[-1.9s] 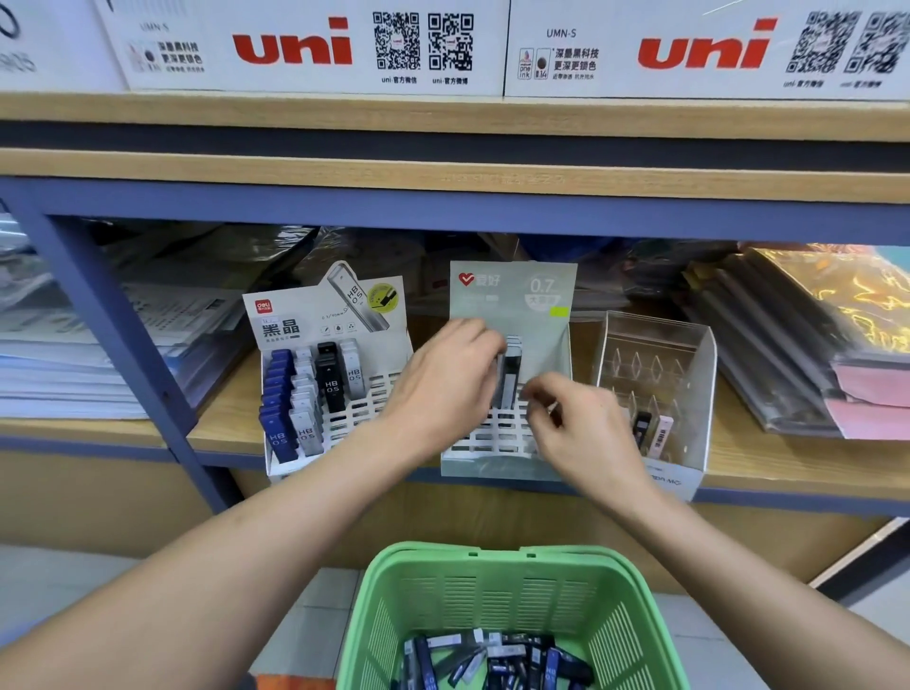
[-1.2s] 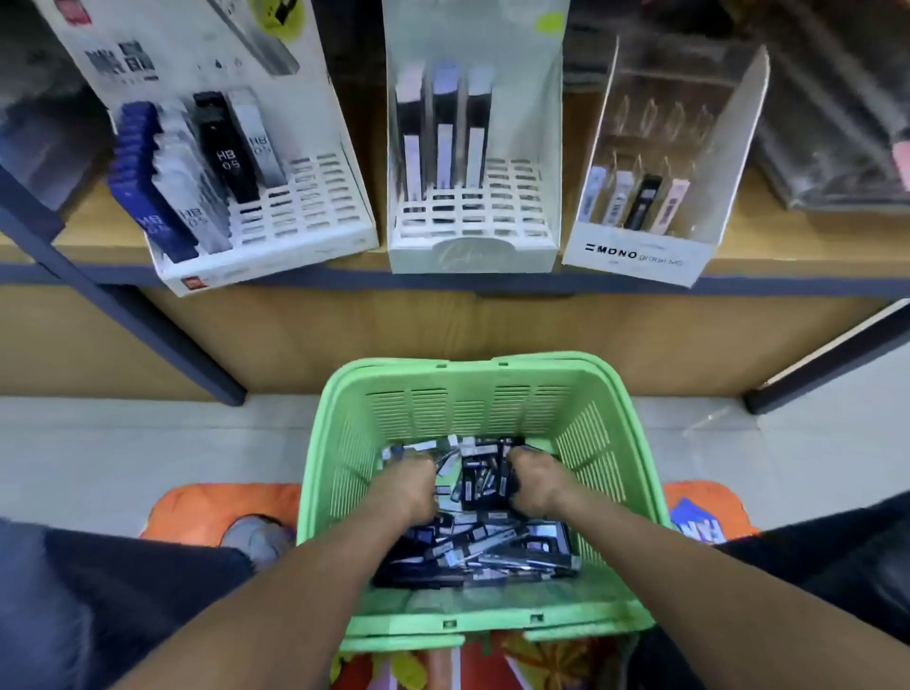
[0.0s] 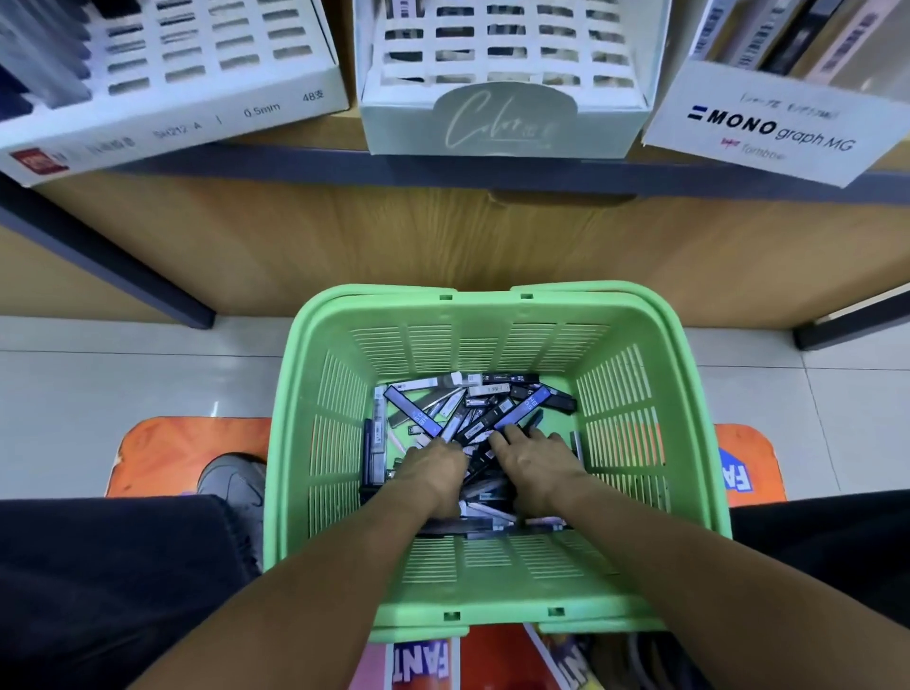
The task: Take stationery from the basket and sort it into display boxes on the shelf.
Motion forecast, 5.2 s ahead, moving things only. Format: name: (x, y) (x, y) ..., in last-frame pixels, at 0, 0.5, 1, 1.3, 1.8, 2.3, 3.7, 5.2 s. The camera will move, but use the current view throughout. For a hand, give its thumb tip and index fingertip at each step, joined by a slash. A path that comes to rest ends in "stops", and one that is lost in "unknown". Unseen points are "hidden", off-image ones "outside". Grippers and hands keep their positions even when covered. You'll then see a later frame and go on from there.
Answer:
bunch of pencil lead cases: hidden (479, 459) (480, 432) (484, 426) (466, 437) (460, 424) (466, 413) (364, 204)
dark blue HB lead case: hidden hidden hidden hidden hidden hidden (515, 380) (505, 250)
left hand: (448, 497)/(450, 476) (457, 482)/(451, 468) (460, 460)/(458, 436) (468, 448)/(459, 437) (488, 402)/(478, 405) (486, 416)/(466, 404) (519, 395)/(479, 376) (427, 272)/(399, 225)
right hand: (522, 501)/(501, 445) (505, 479)/(496, 443) (501, 454)/(486, 422) (502, 448)/(491, 414) (485, 445)/(477, 397) (486, 455)/(470, 398) (522, 412)/(516, 411) (525, 266)/(505, 240)

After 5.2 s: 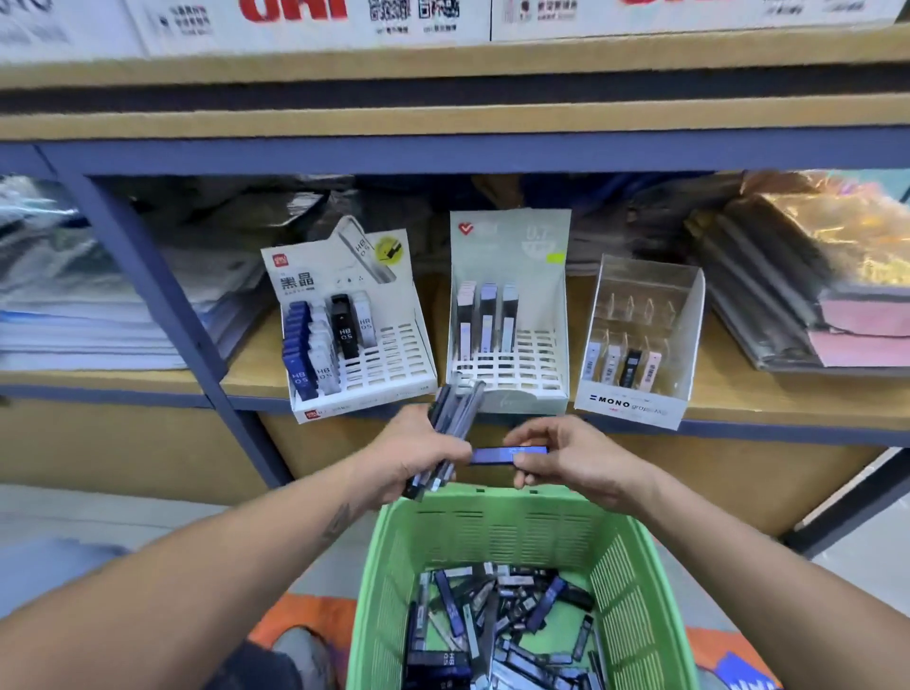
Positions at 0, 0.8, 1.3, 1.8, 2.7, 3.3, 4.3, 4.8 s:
bunch of pencil lead cases: (445, 434) (287, 260) (255, 283) (267, 281) (287, 284) (321, 295) (308, 280) (315, 279)
dark blue HB lead case: (508, 455) (394, 323) (357, 325) (381, 299) (382, 305) hidden (365, 307) (365, 307)
silver HB lead case: hidden hidden hidden hidden hidden hidden (373, 285) (375, 317)
left hand: (470, 463)/(458, 443) (328, 283)/(315, 281) (293, 290)/(281, 289) (306, 290)/(296, 292) (324, 295)/(316, 294) (355, 304)/(357, 307) (340, 296)/(339, 288) (345, 292)/(345, 288)
right hand: (517, 463)/(508, 451) (408, 301)/(399, 290) (364, 297)/(358, 286) (393, 274)/(385, 271) (395, 294)/(383, 289) (355, 270)/(352, 277) (403, 300)/(388, 281) (359, 306)/(359, 295)

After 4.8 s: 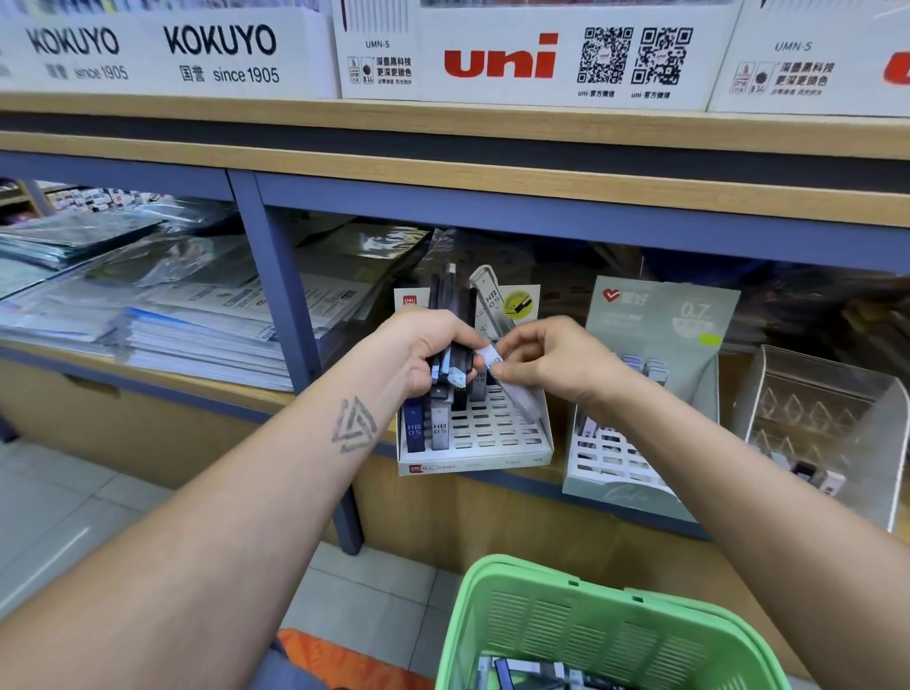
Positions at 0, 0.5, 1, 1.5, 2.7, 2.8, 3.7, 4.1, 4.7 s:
bunch of pencil lead cases: (451, 333) (419, 328) (420, 337) (419, 335) (427, 338) (425, 333) (413, 332) stops
silver HB lead case: (509, 383) (494, 375) (480, 380) (479, 383) (474, 390) stops
black HB lead case: hidden hidden hidden hidden (499, 351) (487, 355) (478, 380) (461, 386) (459, 390)
left hand: (481, 351)/(479, 347) (445, 347)/(447, 345) (449, 350)/(452, 353) (447, 352)/(450, 353) (463, 348)/(465, 349) (460, 345)/(461, 343) (442, 352)/(446, 350) stops
right hand: (494, 369)/(494, 356) (503, 355)/(496, 337) (486, 365)/(486, 357) (493, 363)/(480, 358) (492, 341)/(487, 339) (485, 350)/(482, 344) (490, 355)/(486, 340) (470, 372)/(468, 368) (476, 370)/(459, 350)

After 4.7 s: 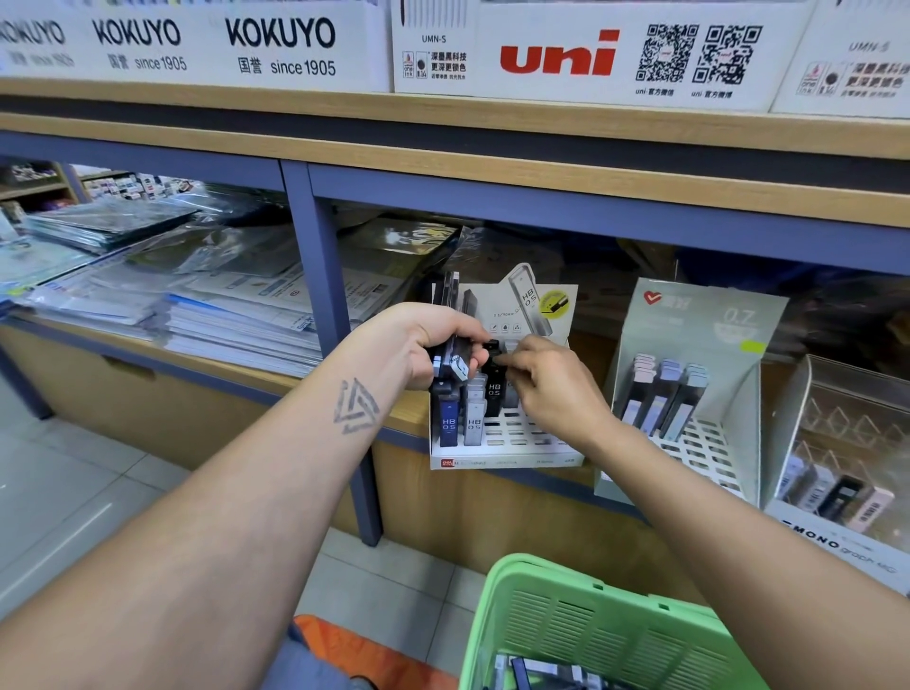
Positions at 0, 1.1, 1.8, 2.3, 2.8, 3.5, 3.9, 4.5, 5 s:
bunch of pencil lead cases: (451, 333) (541, 332) (618, 366) (612, 368) (616, 372) (614, 379) (637, 393) (611, 385) (609, 387)
long lead case with pale green cap: hidden (604, 332) (729, 408) (722, 404) (707, 407) (693, 416) stops
silver HB lead case: hidden hidden hidden hidden hidden hidden hidden (666, 392) (686, 393)
left hand: (487, 347)/(485, 349) (579, 337)/(583, 341) (654, 384)/(656, 385) (646, 388)/(646, 387) (645, 394)/(646, 395) (646, 397)/(646, 398) (675, 416)/(679, 416) (664, 401)/(663, 408) (656, 406)/(663, 414)
right hand: (511, 368)/(494, 348) (612, 345)/(604, 339) (728, 394)/(735, 344) (731, 387)/(738, 354) (718, 393)/(725, 369) (713, 391)/(703, 385) (691, 368)/(682, 353) (712, 377)/(704, 366) (723, 384)/(722, 358)

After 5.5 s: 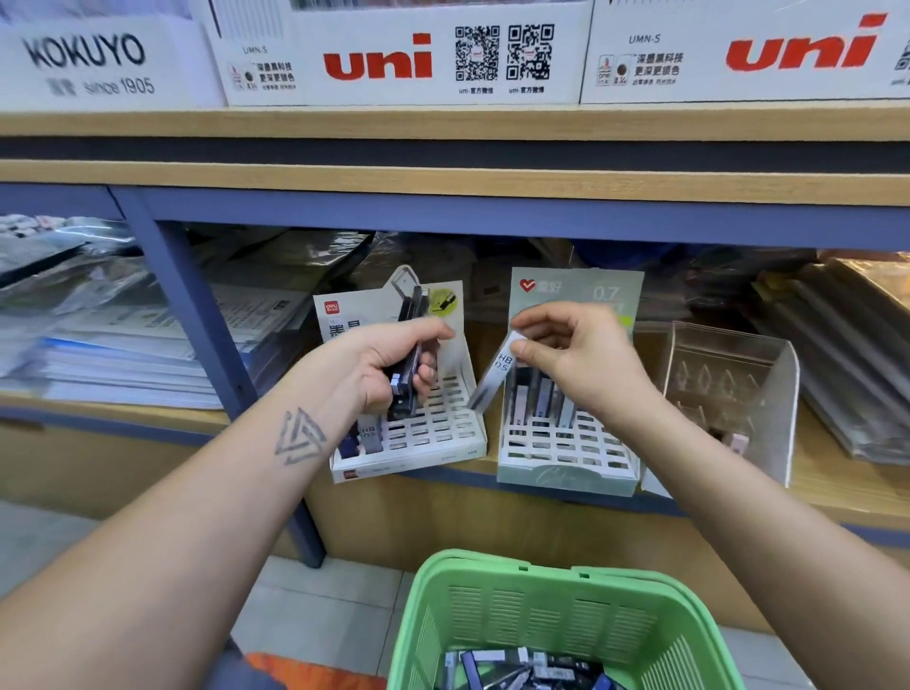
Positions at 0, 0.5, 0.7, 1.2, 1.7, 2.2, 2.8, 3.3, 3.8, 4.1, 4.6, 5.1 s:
bunch of pencil lead cases: (408, 356) (351, 351) (345, 352) (341, 351) (337, 353) (340, 350) (370, 359) (433, 358) (454, 371) stops
silver HB lead case: (496, 371) (451, 355) (430, 375) (411, 393) stops
long lead case with pale pink cap: hidden hidden hidden hidden hidden hidden (396, 350) (521, 373) (535, 375) (525, 385) (521, 395) (519, 399)
left hand: (458, 340)/(433, 349) (394, 318)/(377, 344) (383, 313)/(372, 345) (377, 317)/(368, 346) (377, 317)/(366, 345) (383, 323)/(373, 349) (412, 337)/(422, 369) (477, 365)/(467, 366) (486, 378)/(487, 383) stops
right hand: (517, 345)/(511, 324) (459, 331)/(457, 319) (433, 351)/(428, 339) (413, 367)/(407, 364) (416, 375)/(403, 372) (420, 362)/(400, 341) (446, 316)/(451, 305) (534, 343)/(545, 319) (539, 352)/(539, 334) (526, 366)/(527, 352) (536, 362)/(524, 351) (541, 374)/(524, 363)

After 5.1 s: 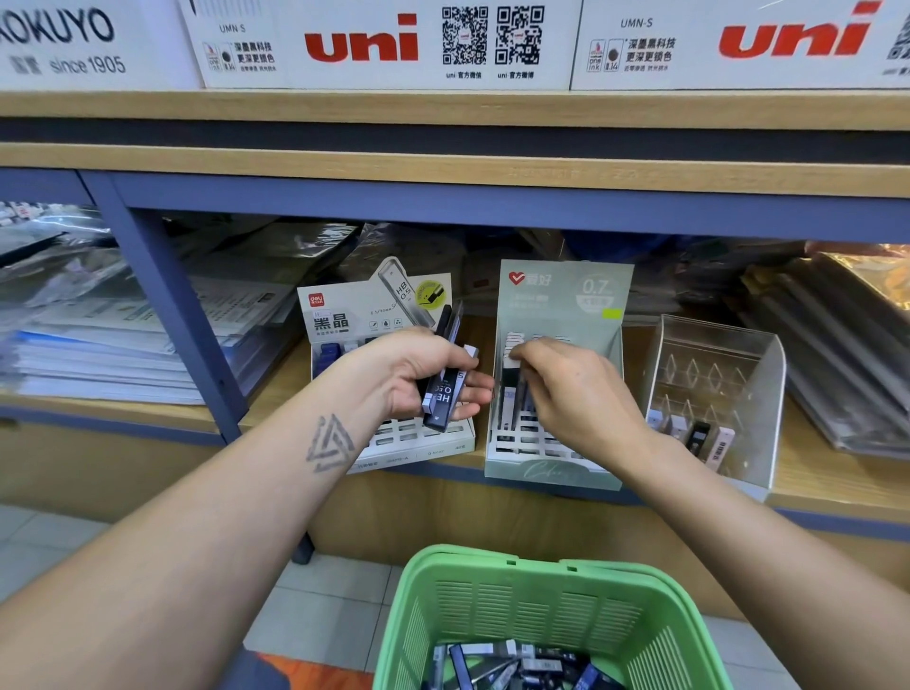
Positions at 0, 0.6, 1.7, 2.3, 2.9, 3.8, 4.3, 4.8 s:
bunch of pencil lead cases: (446, 370) (457, 365) (377, 336) (315, 341) (325, 344) (436, 377) (448, 363) (474, 341)
silver HB lead case: hidden (481, 382) (468, 364) (402, 384) (399, 395) hidden hidden hidden
long lead case with lavender cap: hidden hidden hidden hidden hidden hidden (517, 357) (566, 358)
left hand: (476, 368)/(483, 380) (491, 372)/(509, 373) (411, 307)/(400, 317) (348, 320)/(343, 331) (356, 332)/(355, 336) (483, 369)/(483, 372) (502, 352)/(501, 352) (522, 330)/(519, 335)
right hand: (533, 368)/(516, 357) (502, 351)/(499, 346) (493, 336)/(490, 326) (410, 358)/(405, 350) (408, 368)/(393, 361) (485, 327)/(475, 323) (573, 325)/(548, 318) (566, 353)/(570, 305)

